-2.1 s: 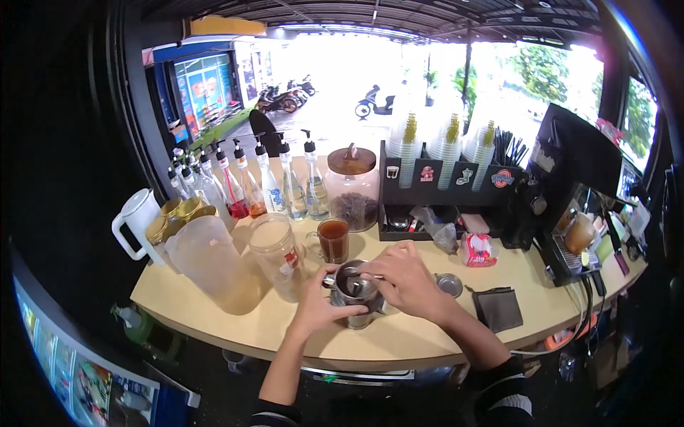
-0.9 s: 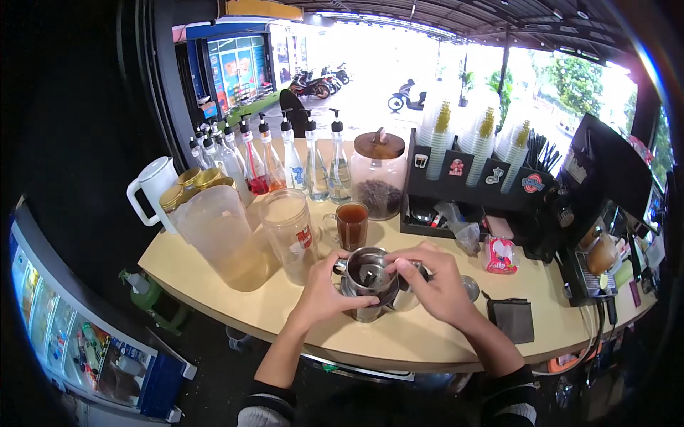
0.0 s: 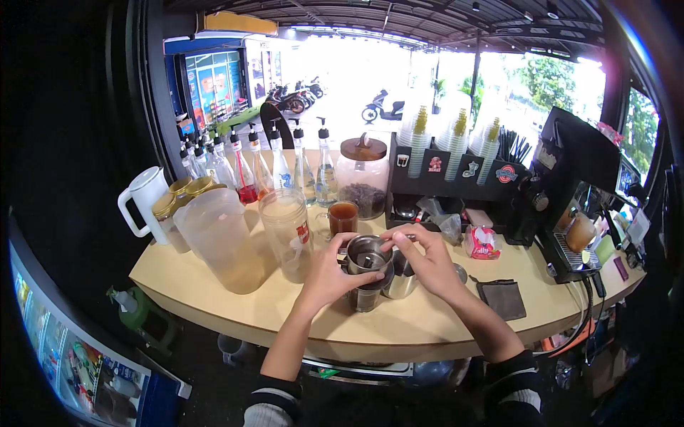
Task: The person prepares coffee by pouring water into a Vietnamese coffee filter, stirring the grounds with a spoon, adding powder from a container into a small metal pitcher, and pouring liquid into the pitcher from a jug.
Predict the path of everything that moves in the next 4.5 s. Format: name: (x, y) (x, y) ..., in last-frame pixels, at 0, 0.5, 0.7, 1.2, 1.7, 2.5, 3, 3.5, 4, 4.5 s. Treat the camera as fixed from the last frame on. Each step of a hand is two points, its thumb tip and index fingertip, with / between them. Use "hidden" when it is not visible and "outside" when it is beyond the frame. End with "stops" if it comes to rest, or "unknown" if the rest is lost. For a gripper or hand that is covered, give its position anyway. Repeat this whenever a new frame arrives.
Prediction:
steel Vietnamese coffee filter: (368, 257) (369, 246) (366, 236) (367, 234) (374, 238) (376, 244) (369, 244) stops
metal spoon: (385, 248) (385, 247) (375, 242) (376, 249) (383, 252) (391, 252) (383, 249) (389, 232) (380, 230) (379, 236)
left hand: (380, 278)/(359, 238) (382, 269)/(360, 225) (373, 261)/(350, 217) (371, 263)/(351, 215) (374, 267)/(360, 219) (370, 273)/(369, 222) (362, 272)/(366, 223) stops
right hand: (398, 234)/(387, 237) (398, 243)/(389, 243) (389, 248)/(382, 243) (381, 270)/(376, 260) (388, 271)/(385, 261) (400, 261)/(395, 259) (397, 247)/(388, 251) (389, 237)/(390, 237) (379, 231)/(383, 233) (386, 227)/(384, 239)

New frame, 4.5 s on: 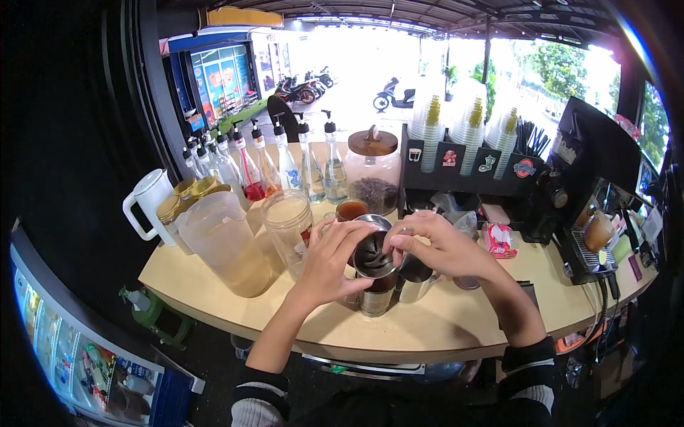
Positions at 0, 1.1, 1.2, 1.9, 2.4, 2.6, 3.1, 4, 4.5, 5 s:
steel Vietnamese coffee filter: (375, 249) (380, 256) (378, 255) (376, 266) stops
metal spoon: (387, 248) (392, 236) (389, 248) (387, 249) (386, 243) (361, 243) (345, 247) stops
small steel pitcher: (414, 279) (414, 279) (414, 279) (414, 279) (414, 279) (414, 279) (420, 275) (412, 219) (407, 220) (406, 221)
left hand: (369, 279)/(372, 229) (376, 283)/(374, 231) (378, 283)/(373, 229) (384, 287)/(367, 239) (383, 255)/(383, 245) (371, 247)/(369, 239) (339, 245)/(339, 241) stops
right hand: (395, 238)/(392, 250) (389, 239)/(391, 239) (388, 247)/(391, 254) (387, 231)/(389, 238) (394, 249)/(390, 239) (426, 244)/(421, 235) (441, 263)/(440, 270) (424, 202)/(440, 200) (414, 204)/(430, 200) (410, 207)/(427, 204)

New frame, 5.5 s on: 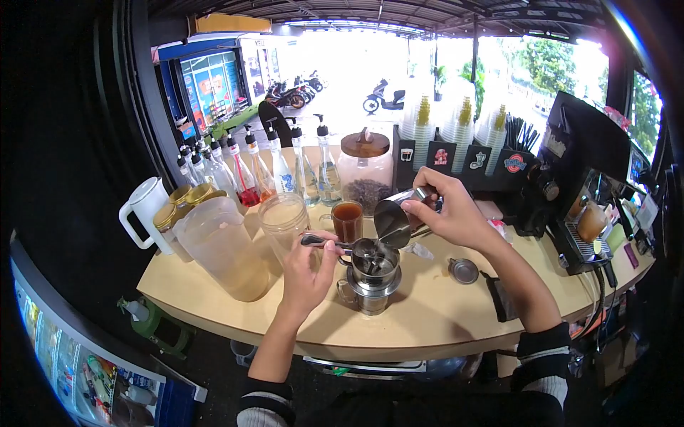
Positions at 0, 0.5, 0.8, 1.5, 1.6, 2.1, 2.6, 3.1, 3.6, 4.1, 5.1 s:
steel Vietnamese coffee filter: (375, 267) (375, 267) (375, 267) (375, 267) (375, 267) (375, 267) (375, 267) (375, 267) (374, 264) (375, 264) (368, 238)
metal spoon: (340, 244) (333, 241) (334, 243) (336, 244) (336, 243) (346, 248) (353, 251) (376, 260) (385, 266) (384, 273) (379, 249)
small steel pitcher: (401, 219) (408, 213) (404, 210) (416, 213) (418, 213) (418, 259) (414, 259) (426, 257) stops
left hand: (331, 243)/(333, 241) (324, 241)/(325, 237) (324, 243)/(326, 239) (327, 242)/(329, 239) (328, 243)/(329, 239) (338, 249)/(341, 242) (353, 251)/(356, 246) (379, 268)/(384, 258) (381, 289)/(366, 246) (384, 288)/(365, 249) (374, 263)/(355, 214)
right hand: (404, 206)/(422, 201) (412, 199)/(429, 195) (407, 196)/(425, 189) (423, 197)/(441, 194) (430, 197)/(446, 196) (436, 239)/(443, 245) (431, 246)/(434, 250) (388, 276)/(380, 252) (398, 275)/(389, 265) (397, 279)/(391, 268) (387, 261)/(384, 250)

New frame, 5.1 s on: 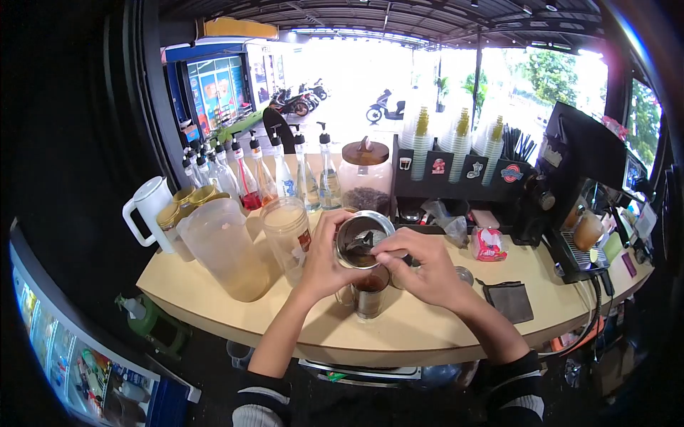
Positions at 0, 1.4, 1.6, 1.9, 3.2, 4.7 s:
steel Vietnamese coffee filter: (364, 240) (374, 248) (373, 251) (367, 248) (371, 267) (371, 270)
metal spoon: (374, 250) (396, 237) (398, 236) (403, 238) (402, 243) (343, 241)
left hand: (369, 265)/(353, 218) (373, 273)/(376, 223) (374, 276)/(373, 227) (378, 273)/(363, 225) (382, 287)/(363, 242) (343, 240)/(343, 241)
right hand: (381, 261)/(379, 251) (391, 236)/(395, 247) (394, 230)/(395, 245) (418, 219)/(407, 239) (427, 235)/(412, 243) (429, 254)/(428, 267)

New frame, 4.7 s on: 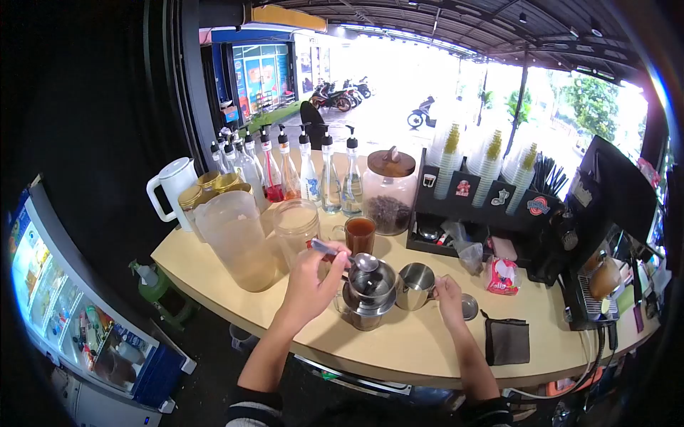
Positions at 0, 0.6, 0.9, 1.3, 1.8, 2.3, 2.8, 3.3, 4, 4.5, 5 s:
metal spoon: (344, 255) (331, 262) (335, 258) (333, 261) (333, 260) (325, 260) (318, 262) (319, 260) (336, 273) (383, 325) (462, 319)
small steel pitcher: (415, 286) (433, 277) (426, 256) (407, 253) (397, 246) (389, 243) (379, 241) (396, 251) (416, 287) (410, 289) (410, 289)
left hand: (344, 255)/(345, 255) (326, 261)/(331, 259) (330, 261)/(336, 259) (329, 264)/(335, 261) (328, 262)/(334, 260) (324, 264)/(328, 259) (314, 262)/(319, 261) (317, 264)/(321, 261) (327, 276)/(333, 269) (369, 330)/(374, 322) (456, 325)/(469, 318)
right hand: (436, 278)/(434, 290) (459, 262)/(462, 272) (460, 242)/(468, 250) (436, 239)/(451, 246) (420, 238)/(436, 241) (408, 235)/(427, 237) (397, 234)/(417, 235) (417, 242)/(437, 244) (442, 271)/(442, 281) (443, 281)/(442, 284) (488, 313)/(490, 312)

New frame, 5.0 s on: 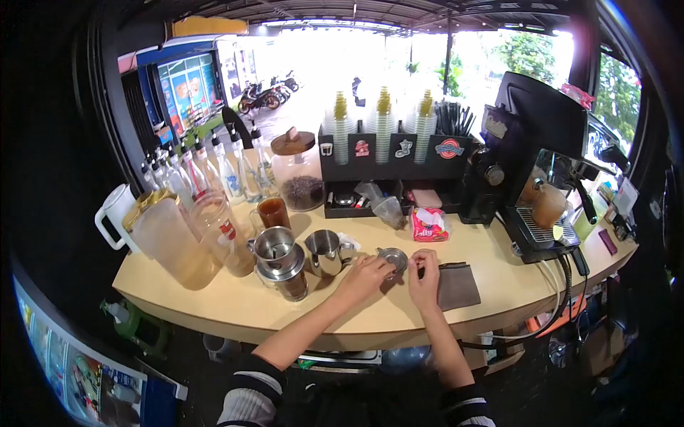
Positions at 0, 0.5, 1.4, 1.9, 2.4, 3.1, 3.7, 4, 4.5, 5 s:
metal spoon: (386, 271) (392, 281) (387, 294) (387, 294) (387, 294) (387, 294) (387, 294) (387, 294) hidden hidden
clear plastic powder jar with red label: (224, 235) (224, 235) (224, 235) (238, 234) (243, 245) (243, 241) stops
left hand: (382, 278)/(392, 268) (384, 285)/(389, 278) (232, 259)/(194, 245) (240, 266)/(219, 234) (238, 270)/(216, 233) stops
right hand: (411, 259)/(414, 259) (397, 268)/(402, 261) (343, 229)/(343, 225) (216, 235)/(212, 233) (223, 260)/(225, 257) (239, 255)/(233, 254) (220, 245)/(223, 246) (227, 247)/(229, 247) (246, 255)/(240, 252) (254, 252)/(248, 252)

